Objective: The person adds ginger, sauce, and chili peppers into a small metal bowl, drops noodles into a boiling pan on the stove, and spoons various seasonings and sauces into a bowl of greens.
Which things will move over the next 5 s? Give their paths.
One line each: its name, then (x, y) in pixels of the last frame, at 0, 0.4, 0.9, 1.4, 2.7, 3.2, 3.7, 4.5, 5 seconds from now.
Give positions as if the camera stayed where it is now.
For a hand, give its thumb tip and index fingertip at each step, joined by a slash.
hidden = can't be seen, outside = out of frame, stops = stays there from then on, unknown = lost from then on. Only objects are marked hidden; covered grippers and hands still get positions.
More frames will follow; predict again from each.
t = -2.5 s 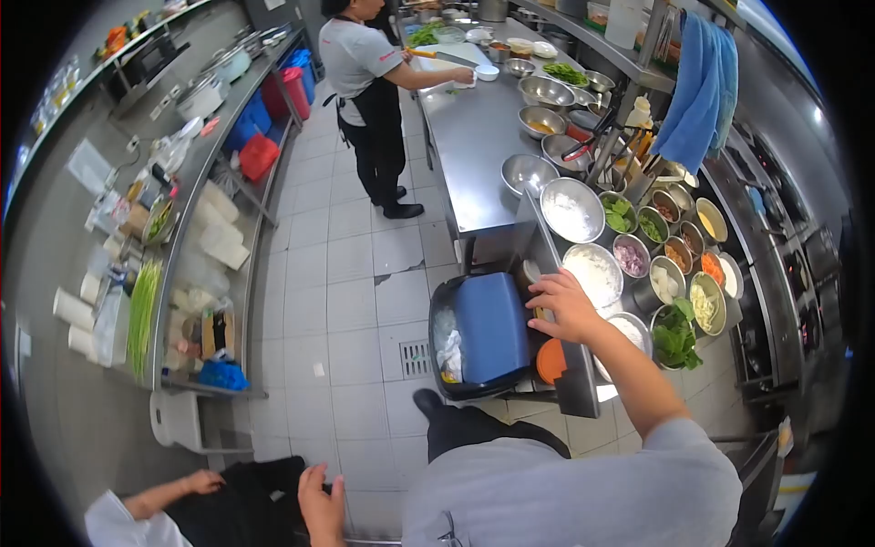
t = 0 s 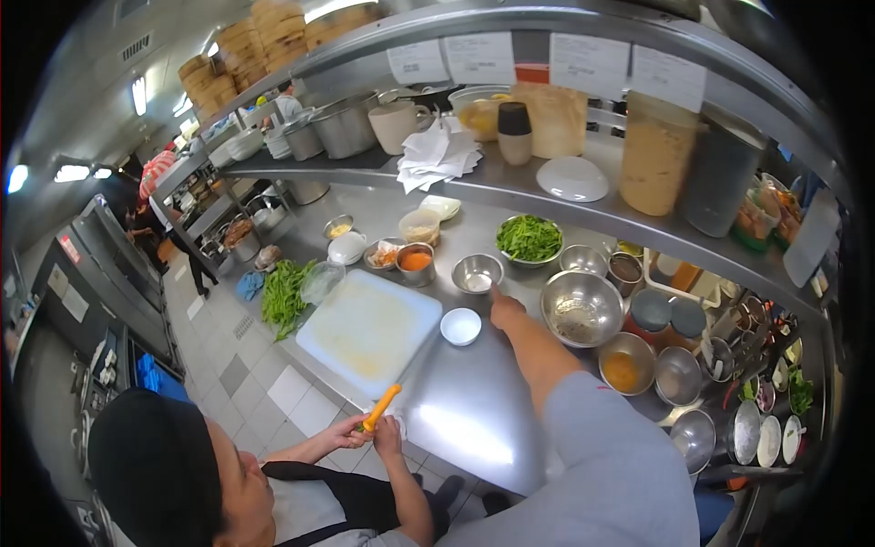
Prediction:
small metal bowl: (477, 273) (479, 276) (495, 289) (512, 301) (657, 452) outside hidden hidden hidden
right hand: (498, 308)/(497, 280) (496, 301)/(491, 287) (498, 306)/(506, 301) (526, 338)/(532, 330) (652, 503)/(651, 501) outside unknown

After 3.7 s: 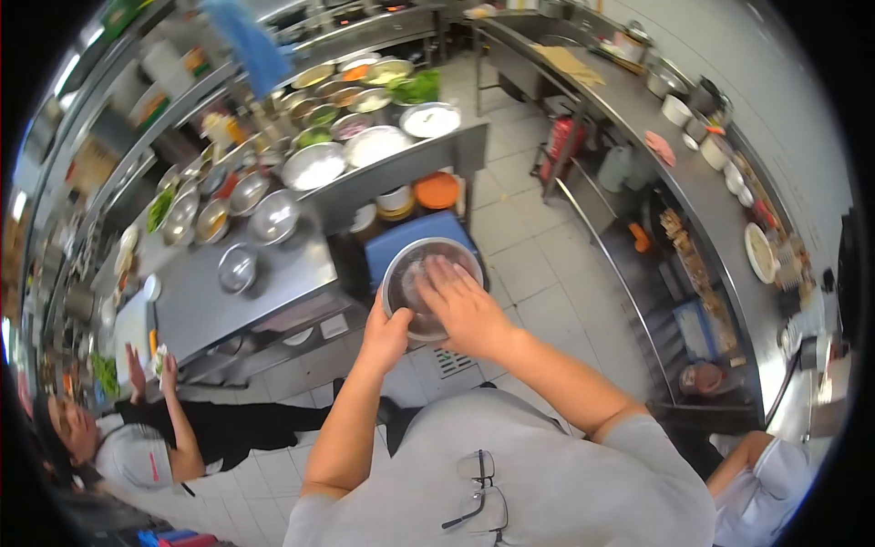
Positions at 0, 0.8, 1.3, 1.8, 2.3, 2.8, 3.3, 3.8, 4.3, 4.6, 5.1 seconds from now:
small metal bowl: (429, 287) (531, 141) (540, 120) (527, 72) (507, 63) (541, 57) (655, 120) (719, 184) (728, 220) (737, 237) (732, 213)
left hand: (409, 309)/(401, 276) (514, 146)/(508, 127) (528, 119)/(522, 103) (516, 73)/(508, 74) (452, 45)/(441, 53) (492, 41)/(485, 45) (647, 90)/(647, 87) (707, 135)/(712, 134) (751, 168)/(751, 168) (751, 167)/(749, 166) (769, 152)/(767, 150)
right hand: (433, 328)/(416, 288) (563, 179)/(574, 179) (575, 36)/(584, 33) (555, 69)/(547, 58) (527, 61)/(522, 55) (556, 63)/(556, 59) (659, 126)/(664, 123) (716, 186)/(723, 184) (732, 227)/(739, 224) (742, 244)/(748, 241) (740, 224)/(745, 220)

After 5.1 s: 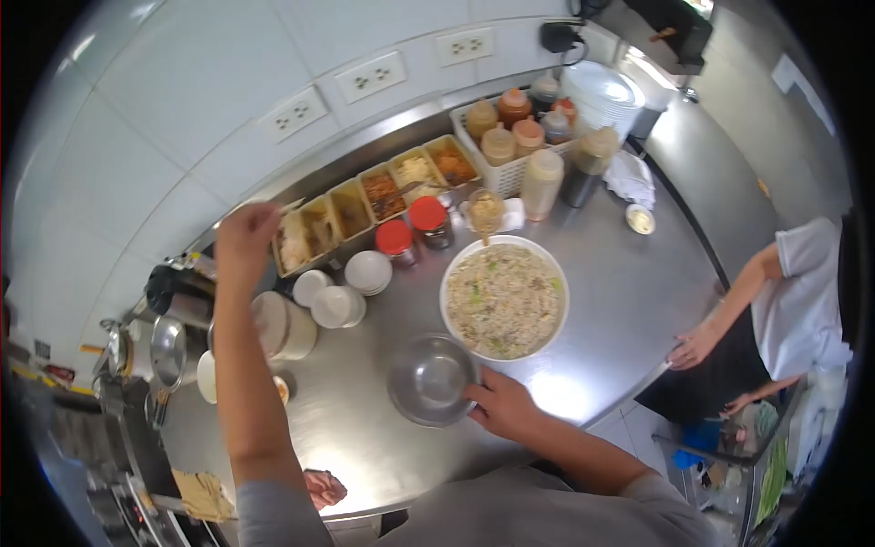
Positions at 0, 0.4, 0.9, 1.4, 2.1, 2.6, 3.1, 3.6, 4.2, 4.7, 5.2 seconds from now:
small metal bowl: (433, 380) (412, 369) (412, 369) (412, 369) (412, 369) (412, 369) (414, 370) (334, 462) (302, 488) (316, 471) (323, 474)
squeeze bottle of brown sauce: (480, 120) (480, 120) (480, 120) (472, 122) (457, 101) (293, 515) (203, 540) (168, 509) (171, 508) (163, 511) (169, 498)
pinch of shredded ginger: (286, 206) (419, 364) (419, 364) (419, 364) (419, 364) (419, 364) (421, 365) (346, 458) (316, 483) (332, 465) (339, 465)
left hand: (276, 212)/(271, 211) (402, 375)/(401, 365) (383, 438)/(364, 420) (396, 466)/(381, 453) (387, 492)/(369, 479) outside/(267, 511) (216, 544)/(197, 543) (178, 518)/(170, 515) (178, 521)/(171, 516) (157, 504)/(155, 507) (161, 491)/(159, 490)
right hand: (474, 409)/(467, 390) (477, 367)/(474, 335) (488, 119)/(501, 110) (472, 125)/(487, 107) (464, 32)/(477, 26) (295, 535)/(273, 507) (429, 418)/(418, 404) (346, 498)/(341, 492) (318, 519)/(313, 513) (335, 501)/(328, 496) (347, 501)/(340, 495)

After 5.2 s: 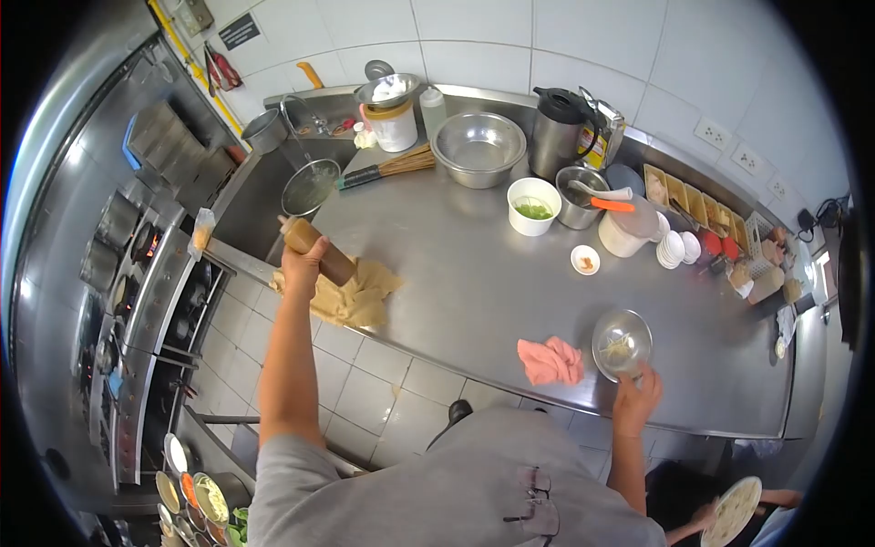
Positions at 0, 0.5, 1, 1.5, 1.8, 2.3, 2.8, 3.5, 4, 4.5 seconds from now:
small metal bowl: (621, 345) (609, 330) (550, 309) (539, 307) (547, 306) (546, 306) (548, 307) (551, 302) (551, 302) (539, 308)
squeeze bottle of brown sauce: (319, 250) (367, 268) (414, 290) (475, 308) (489, 297) (480, 298) (480, 300) (488, 305) (570, 326) (785, 209)
pinch of shredded ginger: (615, 349) (606, 331) (554, 311) (550, 310) (550, 310) (550, 310) (550, 310) (550, 310) (554, 308) (557, 307)
left hand: (328, 234)/(312, 233) (380, 259)/(364, 250) (433, 286)/(416, 262) (480, 319)/(503, 283) (497, 306)/(519, 284) (488, 305)/(514, 280) (488, 307)/(517, 281) (479, 324)/(499, 277) (576, 345)/(563, 291) (534, 303)/(530, 312)
right hand: (623, 379)/(625, 370) (622, 368)/(625, 356) (572, 344)/(575, 329) (561, 352)/(587, 323) (565, 352)/(588, 324) (564, 350)/(587, 324) (563, 351)/(587, 324) (571, 354)/(595, 332) (560, 348)/(574, 312) (777, 208)/(786, 209)

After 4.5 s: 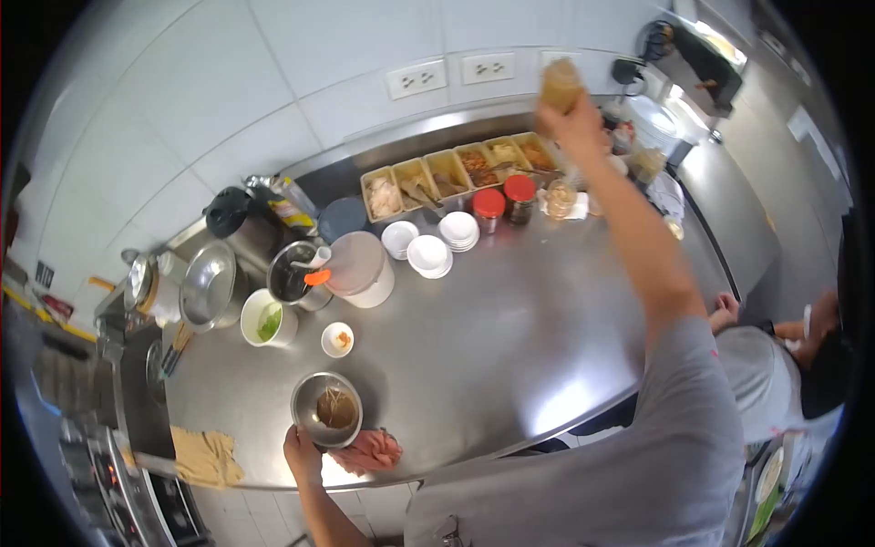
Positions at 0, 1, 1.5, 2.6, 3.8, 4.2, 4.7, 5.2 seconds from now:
small metal bowl: (327, 409) outside outside hidden hidden hidden hidden hidden
pinch of shredded ginger: (332, 406) outside outside hidden hidden hidden hidden hidden
left hand: (302, 422)/(311, 426) outside outside unknown
right hand: (540, 106)/(561, 92) outside outside unknown

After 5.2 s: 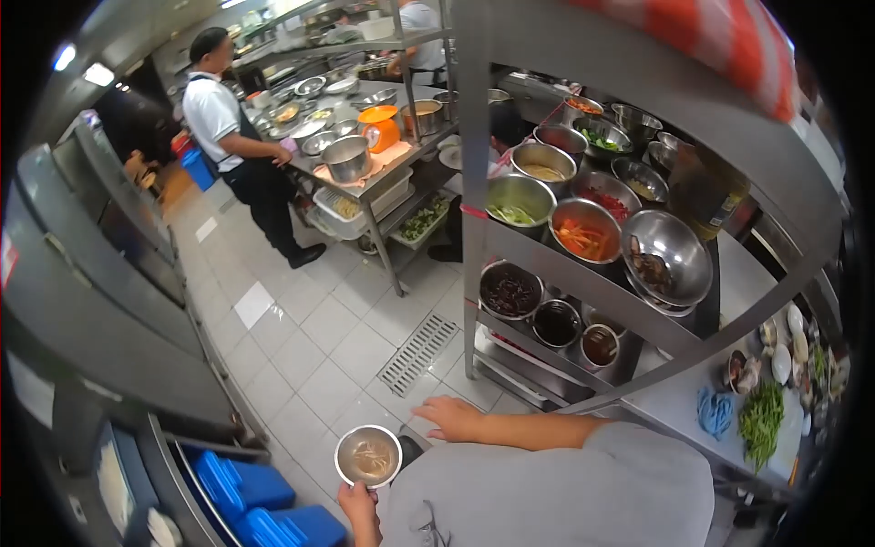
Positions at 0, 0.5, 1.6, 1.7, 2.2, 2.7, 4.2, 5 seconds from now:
small metal bowl: (368, 457) (332, 280) (470, 191) (470, 190) (463, 189) (460, 184) (467, 186) (465, 191)
pinch of shredded ginger: (369, 458) (335, 279) (471, 191) (470, 190) (462, 189) (457, 183) (465, 185) (464, 189)
pinch of chopped red chili: hidden hidden hidden hidden (533, 100) (466, 183) (471, 185) (469, 189)
pinch of chopped red chili: hidden hidden hidden hidden hidden hidden (562, 124) (463, 190)
left hand: (361, 480)/(361, 475) (311, 289)/(313, 286) (550, 136)/(560, 142) (557, 149)/(565, 157) (529, 102)/(537, 102) (465, 163)/(474, 168) (559, 124)/(564, 124) (485, 130)/(493, 130)
right hand: (431, 435)/(414, 411) (366, 305)/(366, 271) (448, 205)/(458, 198) (444, 203)/(456, 195) (435, 197)/(443, 193) stops

